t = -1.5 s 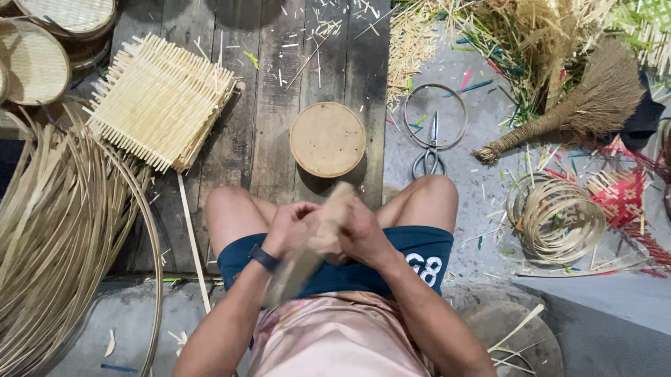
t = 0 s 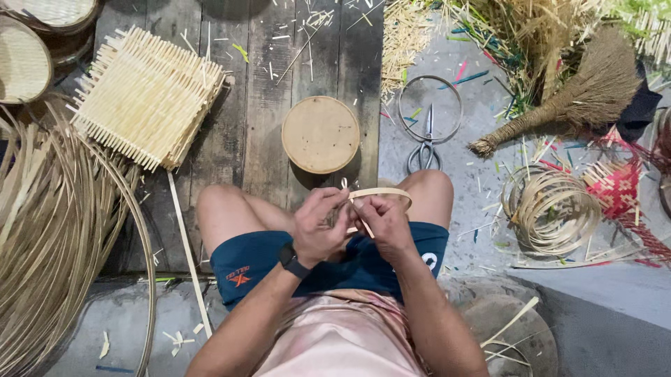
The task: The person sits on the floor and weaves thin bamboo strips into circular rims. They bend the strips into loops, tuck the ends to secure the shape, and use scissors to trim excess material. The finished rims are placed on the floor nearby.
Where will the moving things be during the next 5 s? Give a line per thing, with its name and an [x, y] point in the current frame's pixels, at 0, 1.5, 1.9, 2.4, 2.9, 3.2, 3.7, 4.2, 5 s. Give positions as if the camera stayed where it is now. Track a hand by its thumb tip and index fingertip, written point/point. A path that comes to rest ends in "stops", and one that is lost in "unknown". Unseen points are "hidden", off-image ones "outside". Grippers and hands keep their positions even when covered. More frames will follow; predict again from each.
bamboo rim: [375, 204] [363, 257] [354, 265] [345, 247] [343, 228] [421, 122] stops
bamboo rim strip: [189, 257] [189, 257] [189, 257] [189, 257] [189, 257] [193, 263] [161, 272] [153, 276] [105, 208]
left hand: [344, 206]/[345, 193] [333, 200]/[349, 206] [325, 173]/[330, 214] [319, 190]/[314, 211] [291, 180]/[301, 193] [193, 207]/[179, 197] [170, 262]/[165, 263] [124, 313]/[124, 300] outside
right hand: [360, 201]/[352, 217] [347, 214]/[347, 200] [330, 218]/[336, 212] [348, 198]/[348, 189] [386, 189]/[387, 197] [447, 169]/[437, 180] [383, 194]/[381, 193] [338, 201]/[329, 198] [350, 191]/[337, 187]

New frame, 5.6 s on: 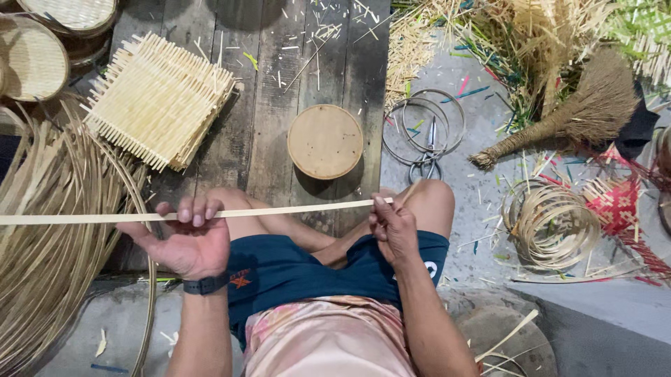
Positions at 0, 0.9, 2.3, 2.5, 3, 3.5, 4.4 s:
bamboo rim strip: [178, 217] [345, 271] [339, 251] [340, 252] [336, 257] [334, 258] [356, 194]
left hand: [115, 229]/[163, 214] [234, 189]/[244, 182] [341, 224]/[337, 235] [339, 234]/[336, 239] [344, 248]/[341, 258] [345, 252]/[342, 264] [333, 225]/[339, 227]
right hand: [380, 199]/[375, 202] [446, 180]/[454, 166] [374, 244]/[347, 231] [362, 242]/[358, 227] [367, 250]/[352, 239] [372, 250]/[354, 241] [371, 228]/[370, 224]

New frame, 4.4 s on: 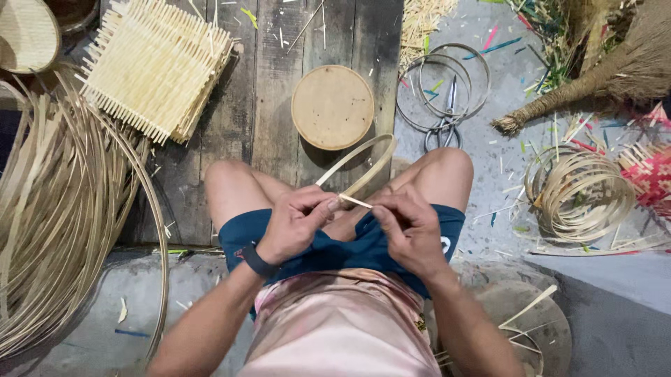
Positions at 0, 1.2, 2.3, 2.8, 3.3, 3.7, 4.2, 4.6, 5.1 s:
bamboo rim strip: [356, 173] [375, 189] [389, 225] [334, 177] [387, 211] [331, 161] [386, 181] [376, 187] [361, 255]
left hand: [334, 204]/[342, 205] [346, 217]/[353, 220] [354, 243]/[360, 248] [337, 216]/[340, 213] [353, 230]/[357, 242] [339, 207]/[345, 198] [346, 194]/[344, 178] [335, 198]/[332, 183] [333, 201]/[335, 194]
right hand: [374, 209]/[373, 204] [345, 192]/[347, 194] [338, 213]/[337, 222] [348, 215]/[345, 206] [345, 194]/[345, 206] [350, 211]/[349, 198] [354, 194]/[344, 187] [334, 192]/[325, 185] [336, 184]/[339, 181]

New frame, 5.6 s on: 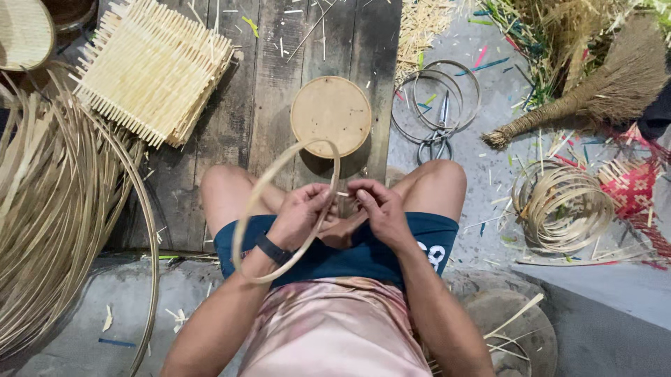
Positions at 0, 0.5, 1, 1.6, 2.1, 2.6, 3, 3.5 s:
bamboo rim strip: [287, 210] [279, 221] [278, 236] [295, 249] [301, 247] [305, 251] [313, 254] [317, 254]
left hand: [326, 189]/[334, 192] [333, 202]/[338, 205] [329, 189]/[336, 202] [335, 194]/[339, 206] [341, 194]/[341, 204] [343, 197]/[332, 211] [339, 198]/[335, 216] [348, 195]/[340, 208]
right hand: [358, 194]/[351, 187] [344, 204]/[343, 206] [344, 209]/[343, 208] [346, 213]/[350, 210] [350, 213]/[351, 214] [352, 214]/[355, 218] [355, 217]/[357, 221] [364, 209]/[363, 206]

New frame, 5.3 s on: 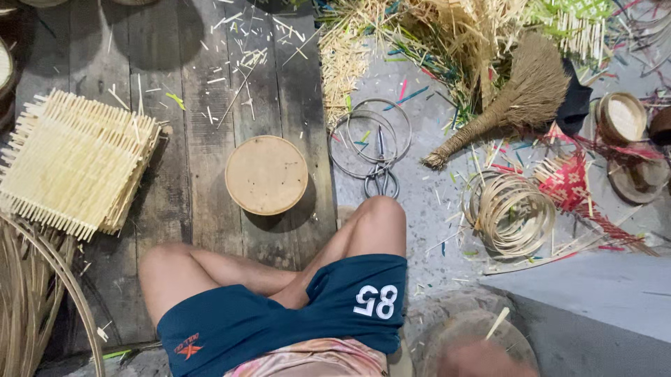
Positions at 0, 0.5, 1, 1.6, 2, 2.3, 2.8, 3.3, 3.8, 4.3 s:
bamboo rim strip: hidden [348, 219] [327, 210] [268, 222] [215, 257] [193, 270] [196, 271] [151, 282] [152, 333] [213, 370]
metal scissors: [381, 168] [381, 168] [387, 175] [443, 225] [319, 282] [309, 285] [308, 290] [318, 221] [249, 180] [249, 180]
right hand: [436, 273]/[429, 257] [383, 193]/[392, 185] [383, 201]/[401, 192] [445, 257]/[457, 253] [316, 315]/[336, 294] [308, 320]/[329, 299] [307, 315]/[332, 300] [303, 250]/[327, 239] [287, 189]/[288, 177] [250, 284]/[233, 272]

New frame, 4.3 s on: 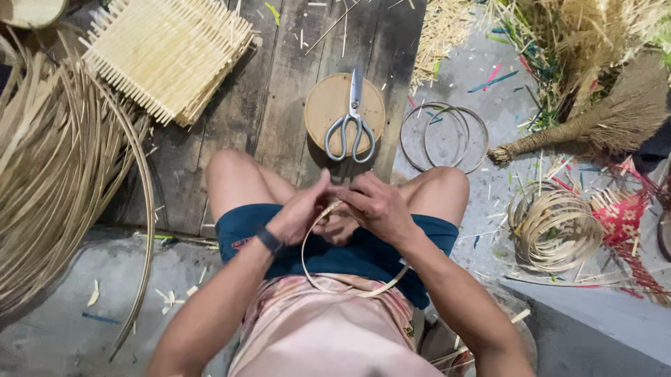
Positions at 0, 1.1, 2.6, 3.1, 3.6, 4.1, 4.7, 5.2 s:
bamboo rim strip: [356, 246] [354, 219] [468, 115] stops
bamboo rim strip: hidden hidden [158, 216] [71, 195] [147, 147] [334, 228] [347, 261] [357, 234]
left hand: [324, 174]/[342, 201] [317, 166]/[310, 187] [160, 219]/[154, 220] [73, 205]/[88, 196] [82, 127]/[92, 114] [133, 143]/[145, 141] [317, 170]/[325, 177] [369, 198]/[364, 214]
right hand: [343, 207]/[335, 190] [397, 170]/[389, 188] [481, 161]/[473, 166] [409, 176]/[408, 175] [321, 205]/[305, 198] [518, 192]/[511, 188] [417, 202]/[404, 184] [406, 231]/[372, 208]

